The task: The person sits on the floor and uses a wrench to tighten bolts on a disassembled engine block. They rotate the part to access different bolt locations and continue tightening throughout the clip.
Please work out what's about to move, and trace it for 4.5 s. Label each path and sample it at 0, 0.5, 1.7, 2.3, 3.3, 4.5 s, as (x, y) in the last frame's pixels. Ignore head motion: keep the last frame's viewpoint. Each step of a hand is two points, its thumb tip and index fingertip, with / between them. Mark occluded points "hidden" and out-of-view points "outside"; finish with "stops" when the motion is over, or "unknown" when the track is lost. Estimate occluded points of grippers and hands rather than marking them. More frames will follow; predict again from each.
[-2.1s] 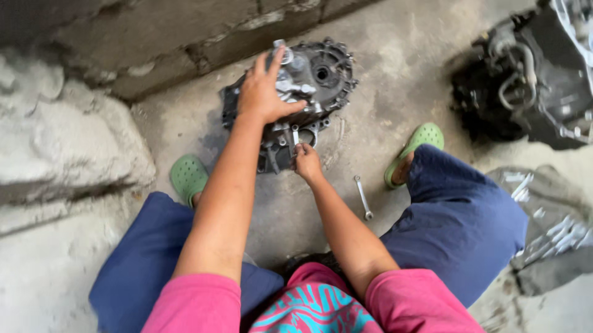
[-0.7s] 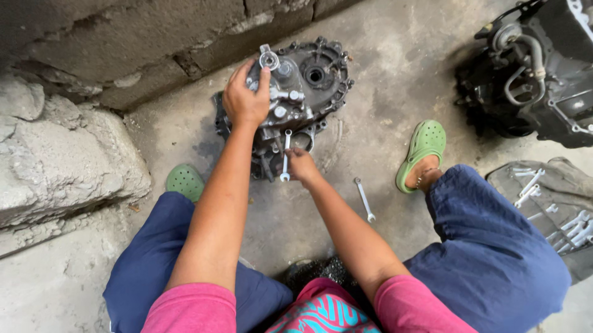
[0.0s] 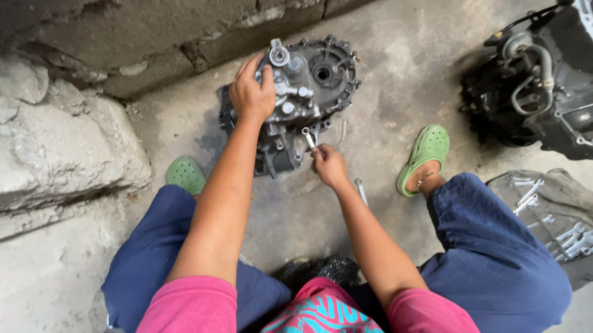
silver combination wrench: (313, 148) (298, 152) (296, 152) (319, 136) (308, 150) (313, 127)
left hand: (267, 65)/(261, 53) (270, 64)/(264, 50) (260, 113)/(256, 69) (271, 111)/(250, 67) (273, 109)/(239, 114) (272, 109)/(237, 107)
right hand: (312, 146)/(313, 152) (292, 144)/(291, 153) (294, 145)/(294, 152) (317, 135)/(325, 135) (308, 147)/(312, 150) (308, 128)/(323, 118)

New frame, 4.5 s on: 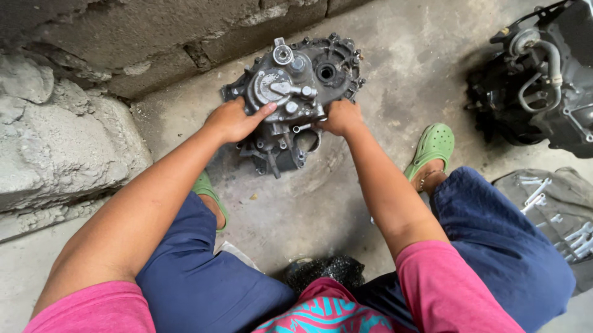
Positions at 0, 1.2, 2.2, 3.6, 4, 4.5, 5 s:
silver combination wrench: (316, 124) (293, 155) (312, 145) (309, 152) (302, 156) (294, 153) (308, 149)
left hand: (274, 105)/(240, 104) (274, 107)/(240, 102) (274, 106)/(243, 100) (274, 107)/(247, 98) (274, 107)/(247, 100) stops
right hand: (311, 125)/(326, 115) (291, 148)/(285, 154) (313, 144)/(315, 151) (306, 152)/(306, 159) (301, 149)/(295, 158) (291, 150)/(286, 159) (301, 145)/(303, 149)

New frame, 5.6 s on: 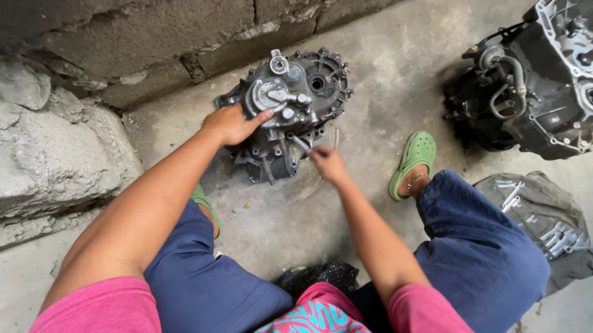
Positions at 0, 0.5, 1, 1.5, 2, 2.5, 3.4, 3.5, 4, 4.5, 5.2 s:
silver combination wrench: (308, 150) (286, 158) (311, 131) (297, 162) (290, 163) (297, 156) (295, 158) (294, 158) (284, 159) (282, 159) (317, 131)
right hand: (305, 147)/(306, 150) (283, 154)/(282, 156) (311, 129)/(319, 123) (296, 166)/(293, 165) (288, 163)/(285, 163) (291, 145)/(290, 161) (292, 151)/(288, 161) (292, 151)/(286, 159) (280, 147)/(279, 160) (280, 150)/(274, 159) (316, 132)/(319, 126)

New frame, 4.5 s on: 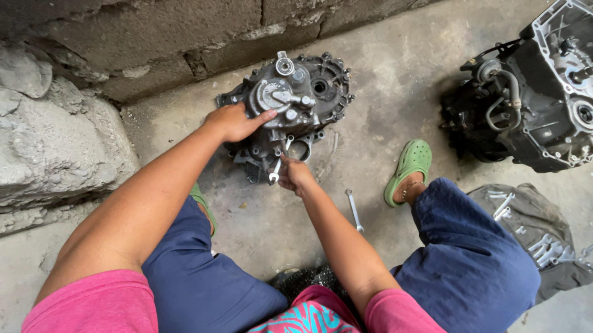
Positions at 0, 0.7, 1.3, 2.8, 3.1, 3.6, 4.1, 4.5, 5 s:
silver combination wrench: (281, 160) (317, 134) (289, 162) (286, 161) (286, 160) (318, 137) (304, 154) (294, 156) (313, 132)
left hand: (276, 114)/(241, 111) (276, 114)/(257, 106) (275, 115)/(250, 111) (276, 116)/(250, 107) (276, 115)/(245, 109) (269, 118)/(237, 106) (220, 210)/(198, 171) (230, 183)/(221, 155) (247, 183)/(239, 154)
right hand: (279, 151)/(273, 160) (317, 134)/(320, 129) (288, 154)/(284, 158) (284, 152)/(281, 156) (284, 153)/(280, 153) (316, 139)/(319, 132) (302, 151)/(305, 154) (290, 153)/(292, 156) (304, 138)/(311, 132)

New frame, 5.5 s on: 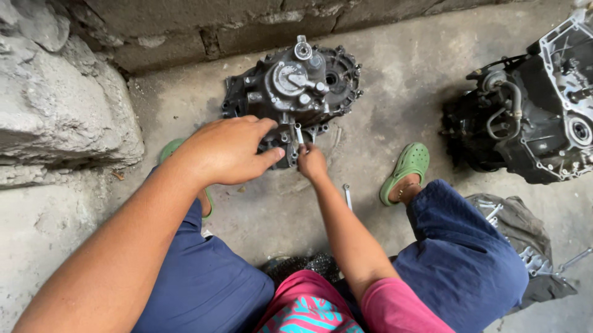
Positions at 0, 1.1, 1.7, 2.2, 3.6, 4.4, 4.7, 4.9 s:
silver combination wrench: (301, 143) (308, 143) (295, 146) (288, 145) (296, 150) (316, 129) (320, 133) (307, 144)
left hand: (280, 155)/(271, 125) (276, 154)/(267, 123) (277, 153)/(269, 121) (290, 155)/(283, 126) (282, 158)/(277, 126) (286, 160)/(283, 131) stops
right hand: (299, 141)/(299, 146) (306, 139)/(305, 147) (295, 137)/(286, 146) (289, 138)/(278, 142) (296, 136)/(288, 141) (312, 129)/(322, 129) (315, 129)/(322, 131) (304, 139)/(302, 147)

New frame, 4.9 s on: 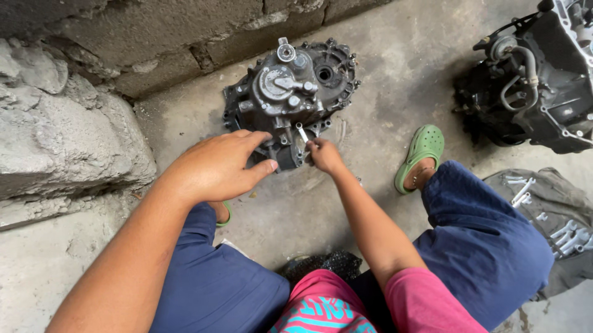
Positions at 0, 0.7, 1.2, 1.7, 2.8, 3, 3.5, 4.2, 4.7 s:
silver combination wrench: (308, 143) (315, 121) (304, 144) (316, 131) (297, 148) (294, 149) (296, 148) (310, 142) (289, 150)
right hand: (304, 138)/(303, 146) (314, 122)/(323, 116) (304, 141)/(302, 151) (315, 131)/(321, 129) (293, 140)/(290, 147) (290, 139)/(286, 146) (295, 142)/(289, 146) (309, 142)/(313, 145) (287, 141)/(281, 145)

